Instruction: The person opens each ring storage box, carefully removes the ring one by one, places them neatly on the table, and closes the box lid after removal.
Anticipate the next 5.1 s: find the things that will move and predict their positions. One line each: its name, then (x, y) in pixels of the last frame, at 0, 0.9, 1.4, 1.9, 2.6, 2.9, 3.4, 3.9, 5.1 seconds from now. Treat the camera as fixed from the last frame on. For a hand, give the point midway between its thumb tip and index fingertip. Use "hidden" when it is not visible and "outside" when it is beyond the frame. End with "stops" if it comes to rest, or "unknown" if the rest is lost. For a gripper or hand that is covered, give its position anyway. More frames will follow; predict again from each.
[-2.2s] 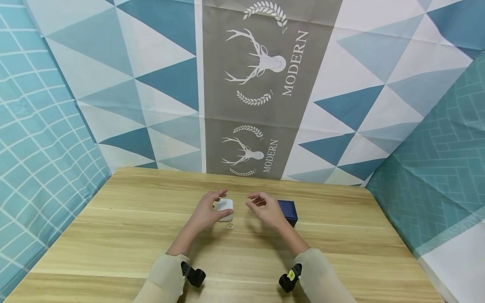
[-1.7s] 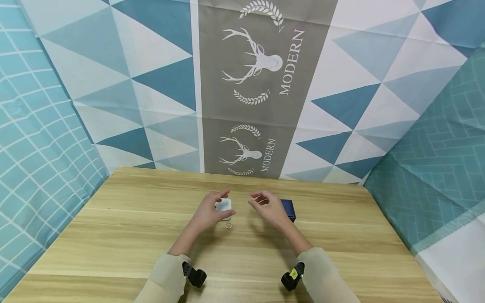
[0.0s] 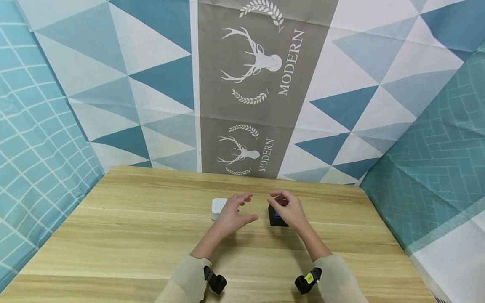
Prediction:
left hand: (252, 206) (258, 210) (261, 212) (265, 215) stops
right hand: (265, 199) (277, 201) (281, 202) (284, 204) (283, 206) (284, 207) (284, 208) (284, 210) (283, 212)

